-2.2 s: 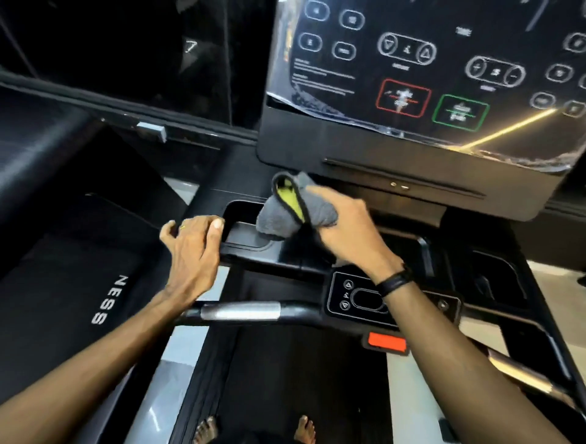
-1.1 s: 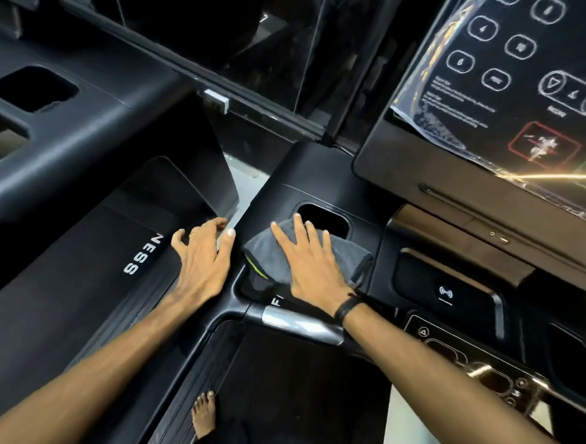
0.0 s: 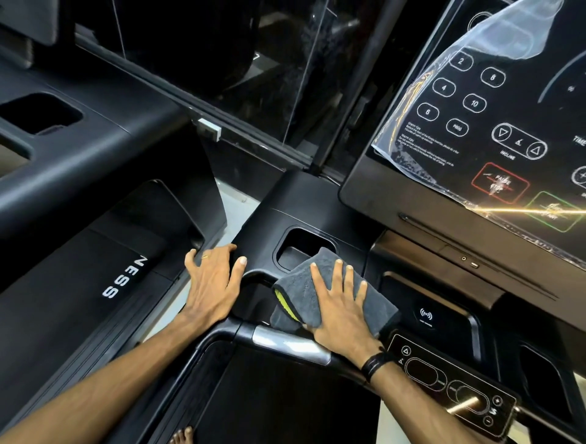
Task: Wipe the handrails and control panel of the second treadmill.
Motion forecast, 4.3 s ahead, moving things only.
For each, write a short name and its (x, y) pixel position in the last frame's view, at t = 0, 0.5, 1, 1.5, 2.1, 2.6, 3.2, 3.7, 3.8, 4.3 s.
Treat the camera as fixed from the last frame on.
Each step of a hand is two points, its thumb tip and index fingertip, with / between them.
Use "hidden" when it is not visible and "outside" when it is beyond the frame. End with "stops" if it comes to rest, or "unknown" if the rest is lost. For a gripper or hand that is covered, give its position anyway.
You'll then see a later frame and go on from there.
gray and yellow-green cleaning cloth: (330, 296) (303, 284) (231, 284) (143, 359) (138, 364) (145, 347) (118, 388) (131, 362) (107, 411) (128, 365)
left hand: (239, 258)/(233, 252) (238, 254)/(233, 249) (127, 260)/(148, 261) (7, 365)/(49, 358) (15, 416)/(43, 416) outside outside outside outside outside
right hand: (304, 322)/(317, 259) (291, 303)/(285, 255) (218, 303)/(208, 260) (89, 404)/(125, 363) (95, 411)/(117, 365) (104, 391)/(126, 343) (72, 436)/(105, 386) (93, 408)/(120, 374) outside/(78, 432) (89, 419)/(106, 386)

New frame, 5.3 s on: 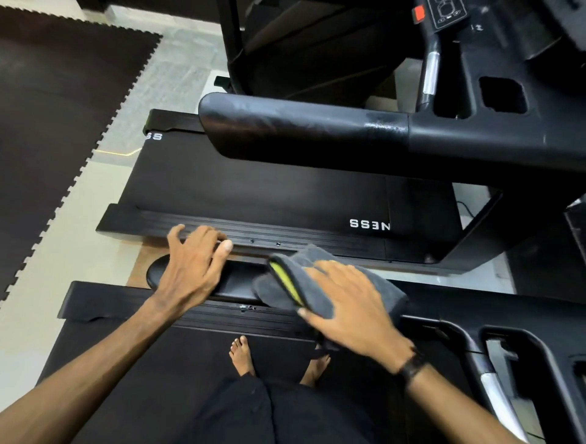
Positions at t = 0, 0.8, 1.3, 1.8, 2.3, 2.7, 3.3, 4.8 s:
gray and yellow-green cleaning cloth: (320, 288) (327, 267) (331, 270) (226, 277) (174, 271) (189, 260) (182, 261) (265, 265)
left hand: (225, 237)/(225, 242) (215, 235)/(216, 236) (169, 223)/(178, 222) (124, 223)/(140, 214) (101, 226)/(117, 227) (120, 225)/(123, 231) (106, 217)/(129, 230) (100, 227)/(126, 226)
right hand: (302, 297)/(314, 271) (290, 259)/(313, 261) (311, 268)/(330, 271) (210, 289)/(229, 266) (141, 289)/(158, 267) (163, 259)/(187, 261) (148, 260)/(174, 263) (234, 266)/(259, 266)

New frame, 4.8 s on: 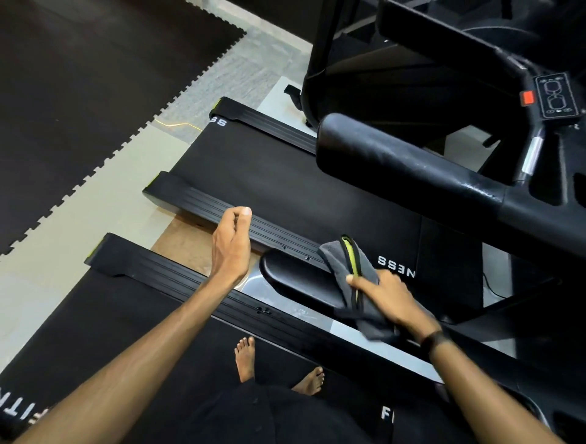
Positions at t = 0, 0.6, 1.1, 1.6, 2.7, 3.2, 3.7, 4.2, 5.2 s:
gray and yellow-green cleaning cloth: (362, 286) (360, 288) (383, 308) (372, 306) (402, 320) (458, 342) (526, 360) outside (399, 322)
left hand: (246, 209)/(254, 213) (257, 207)/(264, 213) (302, 212)/(304, 214) (333, 233)/(327, 225) (373, 253)/(356, 242) (465, 284)/(442, 268) (509, 318)/(478, 299) (513, 321)/(481, 303) (405, 260)/(388, 251)
right hand: (336, 278)/(349, 284) (335, 275)/(347, 280) (365, 304)/(373, 297) (365, 317)/(371, 294) (385, 333)/(386, 311) (438, 329)/(439, 323) (509, 340)/(515, 347) (547, 361)/(554, 364) (369, 298)/(371, 294)

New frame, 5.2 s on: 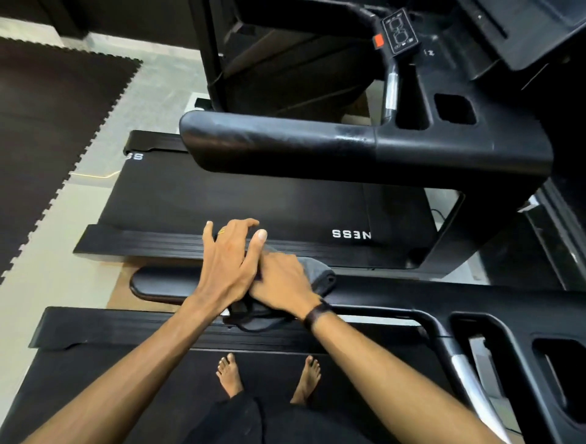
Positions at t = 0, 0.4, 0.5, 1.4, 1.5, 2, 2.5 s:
gray and yellow-green cleaning cloth: (286, 288) (291, 267) (235, 265) (282, 288) (279, 292) (207, 285) (160, 278)
left hand: (255, 229)/(254, 226) (138, 234)/(151, 232) (111, 236)/(130, 235) (133, 269)/(144, 274) (132, 274)/(141, 276) (108, 244)/(118, 246) (123, 252)/(129, 260)
right hand: (245, 278)/(254, 272) (254, 262)/(274, 258) (204, 258)/(228, 253) (255, 275)/(271, 285) (251, 279)/(270, 277) (173, 267)/(201, 260) (133, 266)/(164, 265)

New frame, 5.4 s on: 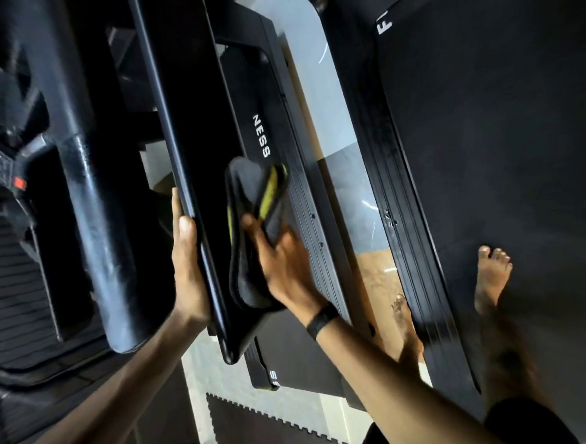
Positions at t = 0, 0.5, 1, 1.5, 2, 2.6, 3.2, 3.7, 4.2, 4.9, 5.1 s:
gray and yellow-green cleaning cloth: hidden hidden (208, 152) (196, 186) (242, 184) (220, 145) (220, 120) (175, 29) (179, 9) (210, 33) (182, 42)

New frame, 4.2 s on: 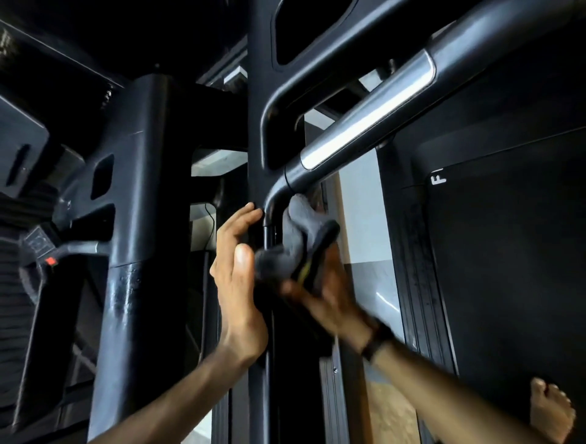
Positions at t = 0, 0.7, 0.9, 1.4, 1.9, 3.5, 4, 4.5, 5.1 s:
gray and yellow-green cleaning cloth: (300, 256) (314, 252) (308, 328) (294, 308) (297, 276) (314, 305) (322, 385) outside outside
left hand: (241, 239)/(261, 215) (244, 237)/(261, 217) (239, 240)/(260, 219) (236, 241)/(258, 220) (230, 243)/(257, 220) (214, 239)/(259, 221) unknown
right hand: (277, 251)/(291, 217) (294, 236)/(299, 231) (270, 318)/(295, 272) (272, 284)/(302, 253) (274, 264)/(300, 237) (295, 308)/(303, 283) unknown

